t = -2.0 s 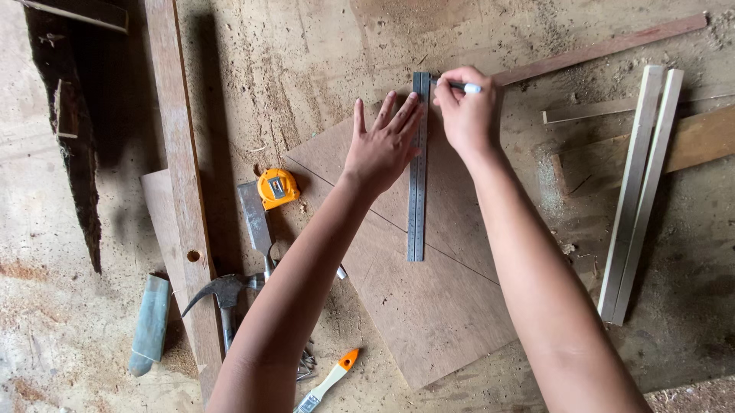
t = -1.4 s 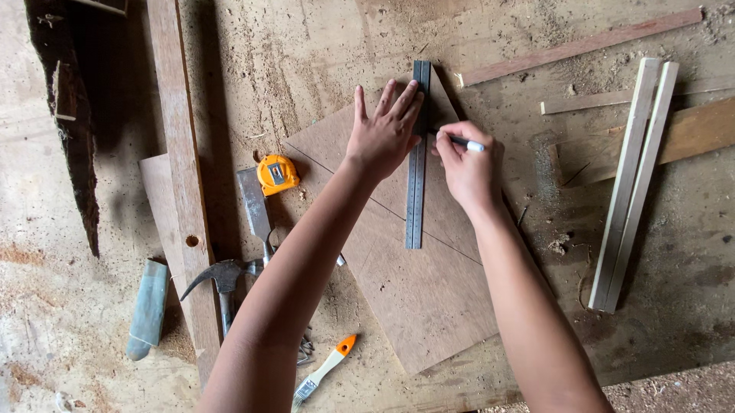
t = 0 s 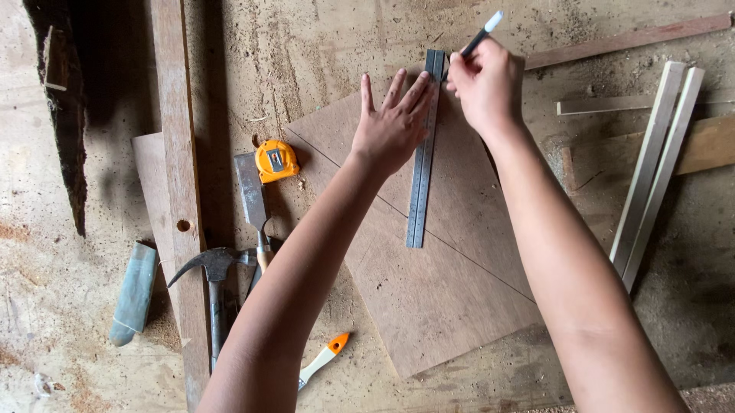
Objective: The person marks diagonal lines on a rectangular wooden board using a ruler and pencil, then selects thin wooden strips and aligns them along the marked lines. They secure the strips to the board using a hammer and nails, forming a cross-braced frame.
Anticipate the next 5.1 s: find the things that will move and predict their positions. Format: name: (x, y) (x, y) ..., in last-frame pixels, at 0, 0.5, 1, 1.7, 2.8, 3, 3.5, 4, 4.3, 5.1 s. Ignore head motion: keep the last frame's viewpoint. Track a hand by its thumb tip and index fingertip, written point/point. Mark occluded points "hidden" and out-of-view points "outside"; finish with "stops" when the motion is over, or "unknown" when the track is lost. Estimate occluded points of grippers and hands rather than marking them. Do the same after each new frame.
steel ruler: (425, 149) (424, 152) (414, 185) (414, 213) (411, 245) (409, 253) (411, 251) (413, 249) (412, 251) (413, 244)
black marker pen with white end: (477, 40) (466, 130) (452, 194) (461, 186) (457, 173) (480, 185) (464, 182) (460, 180) stops
left hand: (431, 131)/(436, 84) (428, 134)/(431, 89) (416, 168)/(421, 125) (419, 195)/(424, 154) (412, 235)/(417, 192) (411, 241)/(416, 198) (413, 238)/(418, 194) stops
right hand: (459, 51)/(459, 61) (448, 123)/(450, 130) (435, 188)/(437, 187) (441, 181)/(443, 182) (439, 177)/(443, 178) (455, 171)/(459, 172) (446, 175)/(449, 175) (442, 175)/(445, 175) (439, 176)/(443, 176) (437, 172)/(441, 177)

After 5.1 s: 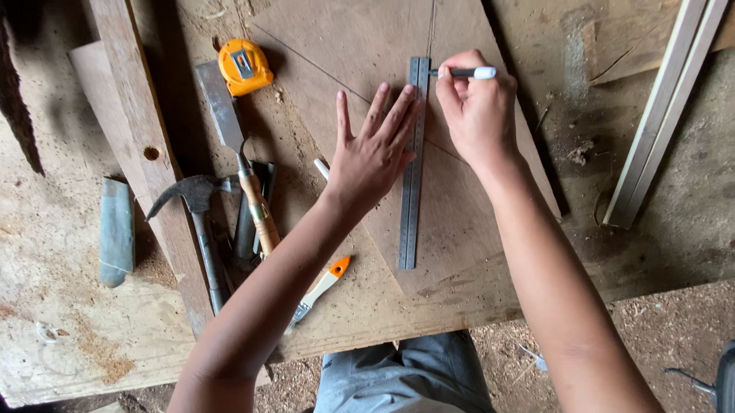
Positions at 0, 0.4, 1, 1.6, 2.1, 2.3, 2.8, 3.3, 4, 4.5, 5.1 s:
steel ruler: (413, 163) (414, 167) (412, 188) (412, 204) (403, 212) (384, 239) (388, 238) (399, 239) (404, 240) (405, 244) (412, 246)
black marker pen with white end: (463, 72) (461, 146) (458, 173) (453, 251) (510, 316) (472, 285) (462, 257) (451, 261) (448, 263) (441, 266) (494, 347)
left hand: (414, 155)/(420, 101) (415, 150)/(418, 101) (411, 164)/(417, 117) (413, 189)/(415, 143) (403, 197)/(406, 153) (383, 223)/(374, 180) (392, 269)/(385, 236) (394, 271)/(397, 238) (398, 274)/(401, 241) stops
right hand: (439, 68)/(445, 75) (437, 139)/(440, 143) (436, 166)/(439, 167) (429, 241)/(432, 243) (477, 298)/(481, 295) (447, 277)/(452, 270) (432, 254)/(438, 249) (427, 254)/(433, 250) (423, 253)/(428, 250) (419, 256)/(426, 258) (465, 320)/(470, 317)

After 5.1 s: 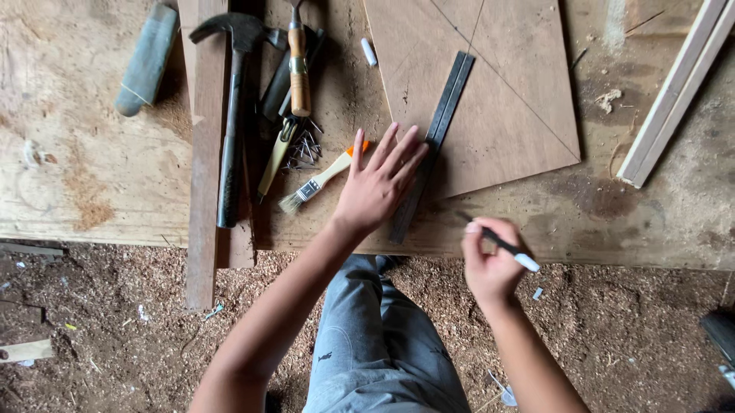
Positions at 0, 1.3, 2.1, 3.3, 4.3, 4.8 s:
steel ruler: (431, 147) (404, 122) (404, 122) (402, 116) (380, 93) (344, 112)
black marker pen with white end: (500, 242) outside outside outside stops
small white pen cap: (369, 52) hidden outside hidden hidden hidden
left hand: (409, 177)/(419, 142) (353, 25)/(356, 16) outside (408, 62)/(398, 59) (381, 108)/(372, 103) (350, 81)/(327, 72)
right hand: (471, 224)/(477, 220) (452, 2)/(443, 16) outside (407, 70)/(418, 79) (395, 45)/(414, 37) (403, 33)/(421, 27)

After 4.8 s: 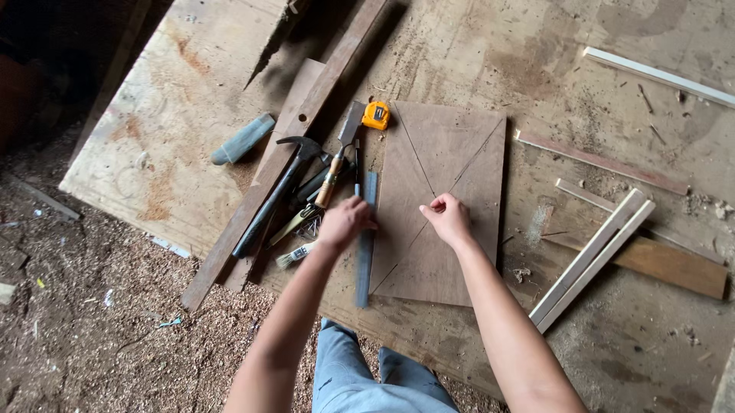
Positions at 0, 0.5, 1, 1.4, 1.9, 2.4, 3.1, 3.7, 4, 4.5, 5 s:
steel ruler: (365, 239) (339, 220) stops
pale thin wooden strip: (583, 258) (583, 258) (583, 258) (583, 258) (583, 258) (589, 264) (419, 217) (357, 182) (375, 178) stops
pale thin wooden strip: (595, 267) (595, 267) (595, 267) (595, 267) (595, 267) (600, 271) (432, 217) (461, 175) (417, 175) (420, 175) (431, 184)
left hand: (376, 224)/(364, 213) (406, 167)/(416, 165) (430, 183)/(447, 174) (575, 313)/(569, 224) (516, 257)/(510, 254) (525, 285)/(518, 273) (415, 227)/(412, 231) (362, 202)/(359, 209) (376, 200)/(373, 207) (380, 200)/(377, 208) (380, 205)/(376, 213)
right hand: (422, 208)/(434, 209) (434, 199)/(445, 174) (534, 198)/(519, 132) (579, 220)/(505, 185) (526, 271)/(546, 273) (543, 262)/(564, 272) (431, 241)/(436, 237) (451, 206)/(455, 210) (416, 206)/(420, 209) (420, 210)/(424, 213) (428, 222)/(433, 224)

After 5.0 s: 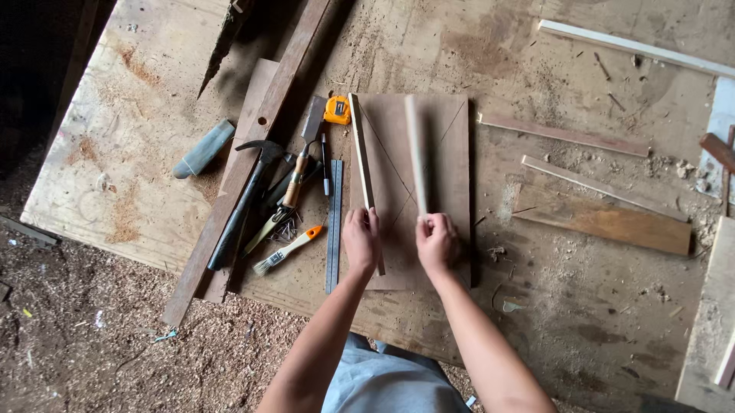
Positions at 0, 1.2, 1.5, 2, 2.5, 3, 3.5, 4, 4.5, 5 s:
pale thin wooden strip: (366, 184) (332, 176) (354, 198) (439, 233) (482, 231) (496, 242) (494, 236) stops
pale thin wooden strip: (420, 184) (365, 217) (382, 218) (500, 244) (512, 240) (495, 244) (514, 261) stops
left hand: (371, 209)/(368, 217) (346, 223)/(344, 227) (358, 226)/(353, 228) (436, 246)/(430, 245) (480, 248)/(469, 245) (490, 255)/(470, 248) (455, 239)/(468, 224) (395, 188)/(390, 157) (394, 182)/(400, 170) (455, 223)/(453, 231)
right hand: (422, 221)/(427, 222) (372, 247)/(376, 249) (390, 255)/(390, 257) (492, 270)/(498, 273) (507, 263)/(513, 263) (507, 261)/(515, 259) (470, 282)/(470, 241) (475, 219)/(435, 175) (421, 196)/(418, 199) (452, 231)/(457, 222)

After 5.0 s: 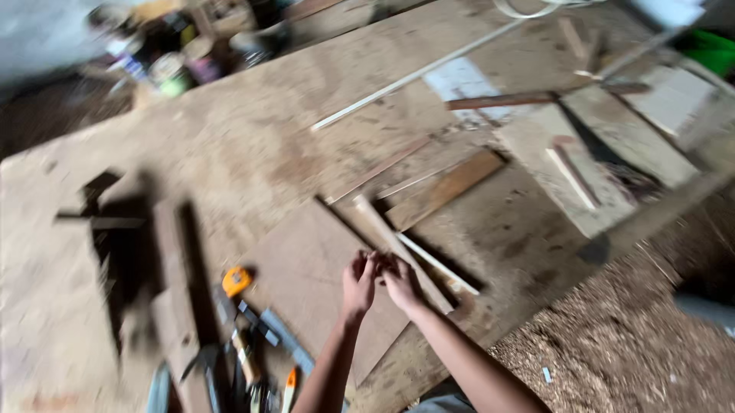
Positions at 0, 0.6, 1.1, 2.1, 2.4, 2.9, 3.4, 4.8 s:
pale thin wooden strip: (402, 254) (402, 254) (402, 254) (402, 254) (402, 254) (402, 254) (402, 254) (442, 180)
pale thin wooden strip: (432, 259) (432, 259) (432, 259) (432, 259) (432, 259) (432, 259) (432, 259) (448, 180)
claw hammer: (214, 390) (214, 390) (214, 390) (214, 390) (233, 358) (260, 328) (364, 245) (469, 214)
left hand: (371, 255)/(376, 261) (489, 259)/(491, 270) (525, 262)/(521, 255) (288, 363)/(277, 369) (264, 357)/(252, 365) (305, 338)/(289, 334) (344, 292)/(331, 285) (432, 230)/(421, 214)
right hand: (382, 266)/(380, 258) (509, 272)/(501, 261) (551, 278)/(530, 273) (378, 296)/(382, 288) (291, 355)/(296, 347) (282, 323)/(279, 316) (375, 259)/(391, 268) (456, 230)/(464, 221)

